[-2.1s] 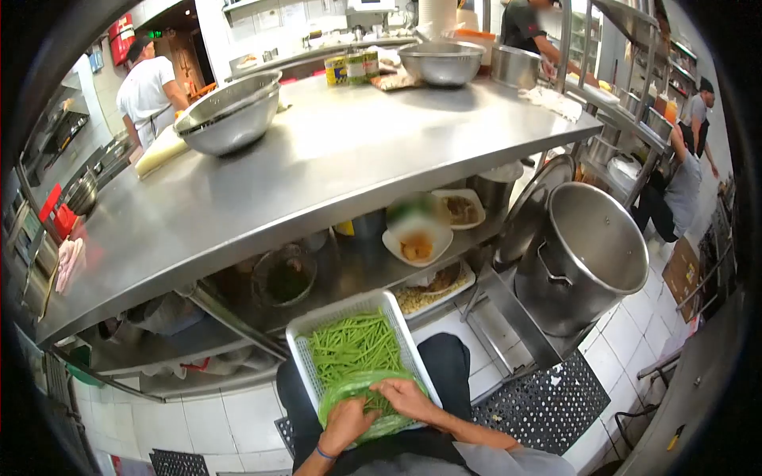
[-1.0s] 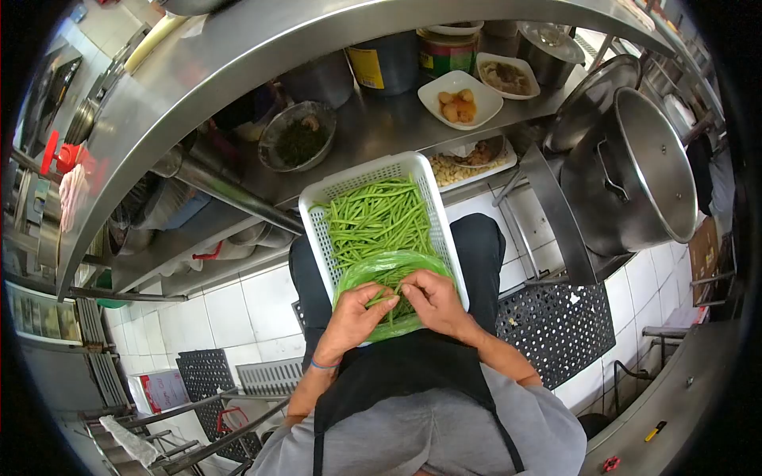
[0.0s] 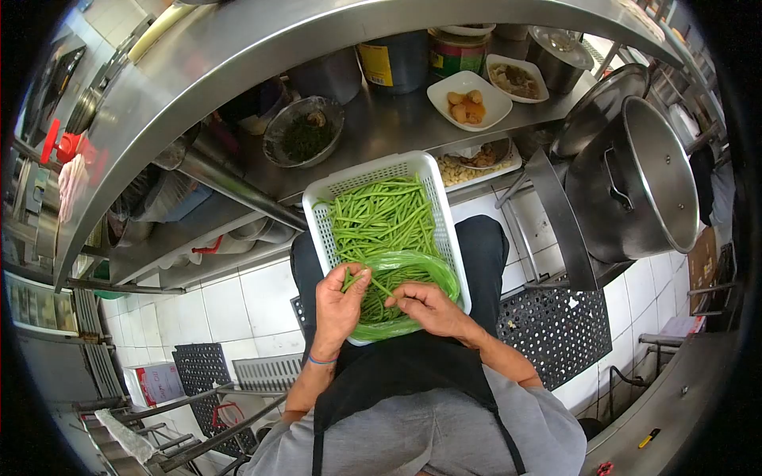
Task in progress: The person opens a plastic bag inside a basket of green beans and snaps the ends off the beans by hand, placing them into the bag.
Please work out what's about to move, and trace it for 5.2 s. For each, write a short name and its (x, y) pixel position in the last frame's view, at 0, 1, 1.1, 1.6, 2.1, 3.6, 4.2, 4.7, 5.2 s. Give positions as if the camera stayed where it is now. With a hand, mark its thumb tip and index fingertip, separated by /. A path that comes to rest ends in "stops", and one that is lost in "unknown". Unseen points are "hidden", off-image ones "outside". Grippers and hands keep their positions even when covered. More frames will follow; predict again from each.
handful of green beans: (360, 280) (375, 298) (375, 303) (382, 299) (378, 301) (357, 297) (375, 290) (375, 300) (356, 287)
left hand: (368, 274)/(367, 275) (388, 301)/(370, 303) (383, 306)/(366, 307) (388, 305)/(385, 298) (393, 299)/(389, 308) (347, 265)/(356, 290) (383, 294)/(380, 287) (377, 302)/(380, 293) (369, 281)/(375, 282)
right hand: (396, 301)/(388, 304) (431, 281)/(424, 286) (424, 282)/(420, 292) (404, 295)/(397, 285) (413, 282)/(405, 285) (442, 272)/(440, 273) (414, 280)/(405, 284) (406, 293)/(403, 288) (417, 282)/(409, 287)

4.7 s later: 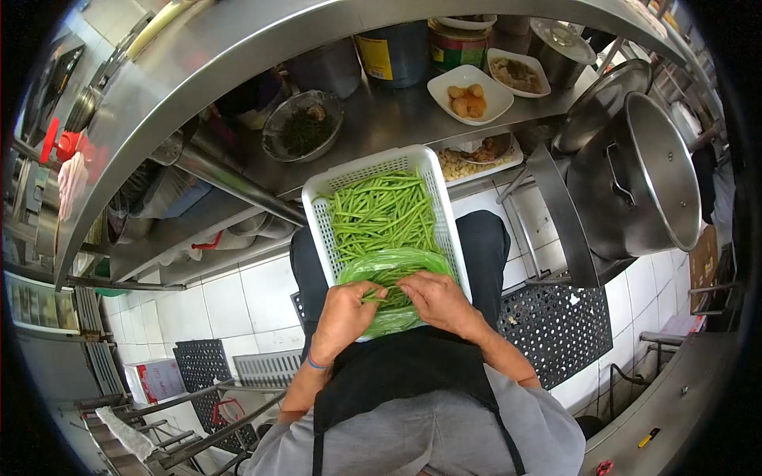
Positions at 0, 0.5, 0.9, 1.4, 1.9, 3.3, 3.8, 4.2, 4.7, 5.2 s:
handful of green beans: (375, 295) (355, 283) (367, 283) (362, 222) hidden hidden hidden hidden hidden hidden
left hand: (376, 297)/(380, 289) (368, 276)/(375, 278) (384, 279)/(382, 280) (374, 229)/(367, 209) (410, 288)/(400, 285) (396, 295)/(396, 291) (398, 293)/(402, 288) (379, 300)/(386, 299) (377, 301)/(386, 300) (398, 299)/(398, 290)
right hand: (406, 289)/(402, 284) (417, 278)/(409, 282) (397, 290)/(395, 295) (415, 289)/(409, 290) (439, 260)/(442, 277) (404, 290)/(398, 279) (417, 290)/(413, 289) (405, 297)/(403, 292) (417, 297)/(416, 300) (411, 294)/(397, 295)

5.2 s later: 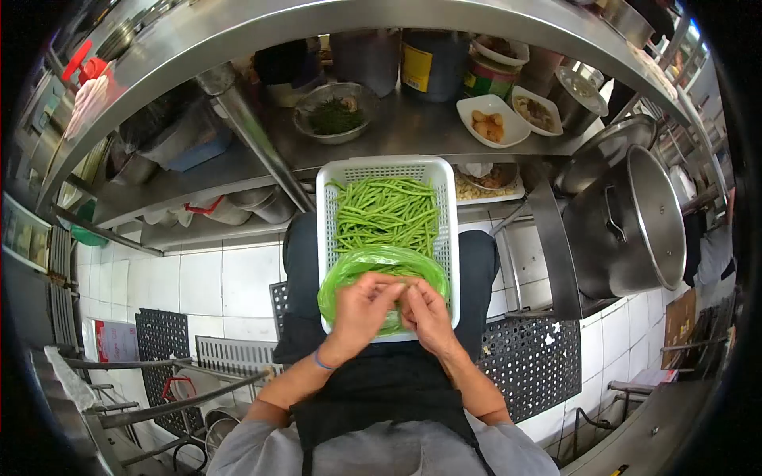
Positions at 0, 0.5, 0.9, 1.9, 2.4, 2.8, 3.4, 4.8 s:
left hand: (399, 290)/(398, 282) (394, 331)/(399, 317) (349, 312)/(348, 304) (374, 268)/(370, 258) (387, 334)/(387, 319) (382, 344)/(382, 337) (393, 283)/(389, 272) (396, 302)/(395, 295)
right hand: (412, 288)/(396, 288) (494, 145)/(473, 178) (385, 101)/(384, 96) (408, 306)/(384, 287) (400, 291)/(383, 261) (400, 292)/(381, 260) (422, 276)/(412, 271) (439, 263)/(438, 267)

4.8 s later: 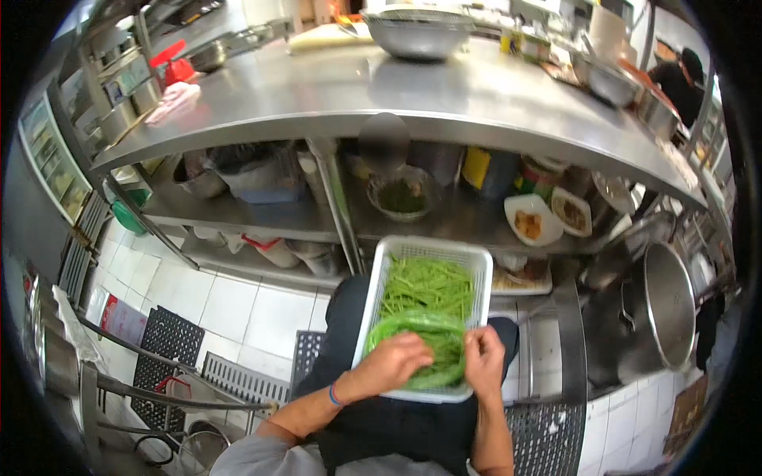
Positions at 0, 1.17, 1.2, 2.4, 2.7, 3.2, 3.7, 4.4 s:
handful of green beans: hidden (413, 369) (416, 368) (413, 354) (403, 339) (399, 342) (398, 340) (420, 347)
left hand: (428, 361)/(428, 355) (424, 362)/(424, 356) (426, 367)/(426, 360) (417, 360)/(412, 351) (421, 341)/(421, 342) (419, 339)/(417, 336) (406, 330)/(408, 332) (423, 354)/(420, 345)
right hand: (468, 336)/(467, 339) (436, 358)/(430, 358) (439, 357)/(432, 358) (435, 357)/(436, 354) (452, 353)/(445, 351) (423, 366)/(413, 370) (446, 358)/(436, 355) (445, 356)/(442, 346)

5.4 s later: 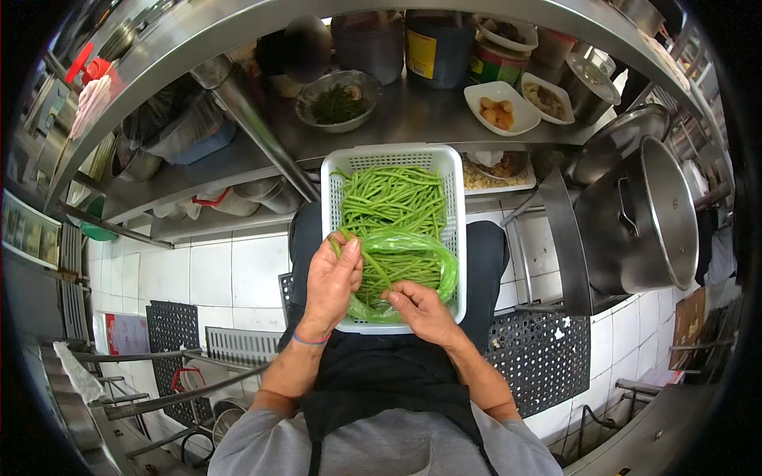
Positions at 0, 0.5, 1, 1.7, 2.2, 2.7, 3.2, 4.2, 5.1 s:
handful of green beans: (349, 250) (360, 285) (382, 263) (391, 270) (365, 262) (378, 281) (365, 261) (369, 271) (376, 258)
left hand: (352, 239)/(358, 246) (380, 275)/(381, 282) (394, 264)/(384, 267) (402, 278)/(392, 276) (373, 253)/(380, 261) (396, 283)/(392, 285) (381, 264)/(384, 261) (376, 275)/(373, 267) (386, 260)/(387, 267)
right hand: (389, 297)/(383, 298) (405, 292)/(401, 299) (453, 261)/(441, 275) (432, 271)/(429, 267) (417, 285)/(401, 283) (410, 286)/(402, 293) (455, 271)/(448, 270) (425, 282)/(422, 276) (407, 293)/(394, 291)

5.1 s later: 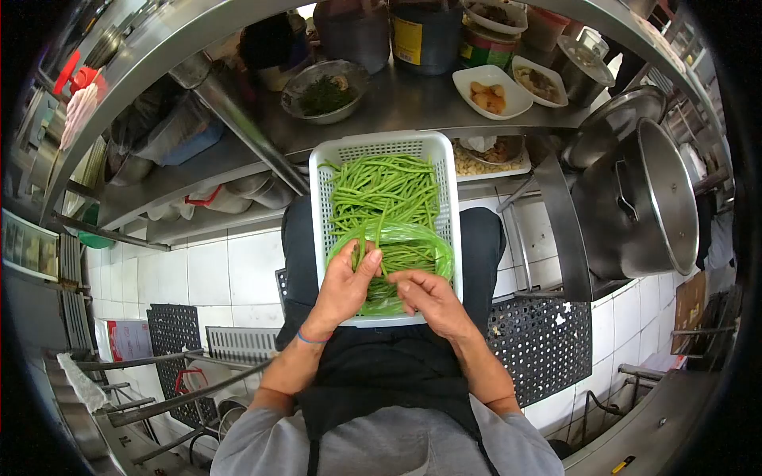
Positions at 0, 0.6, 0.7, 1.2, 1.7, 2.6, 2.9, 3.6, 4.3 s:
handful of green beans: (367, 250) (372, 266) (374, 267) (346, 244) (404, 266) (369, 255) (364, 255) (364, 191) hidden
left hand: (377, 252)/(379, 259) (392, 266)/(388, 271) (388, 270)/(383, 279) (355, 250)/(360, 254) (408, 274)/(405, 258) (379, 256)/(381, 264) (382, 255)/(381, 259) (373, 189)/(368, 160) (320, 263)/(318, 247)
right hand: (401, 285)/(388, 283) (398, 290)/(394, 298) (404, 286)/(396, 296) (441, 259)/(440, 248) (438, 271)/(436, 267) (420, 272)/(408, 270) (398, 288)/(387, 293) (405, 292)/(397, 292) (610, 112)/(605, 113)

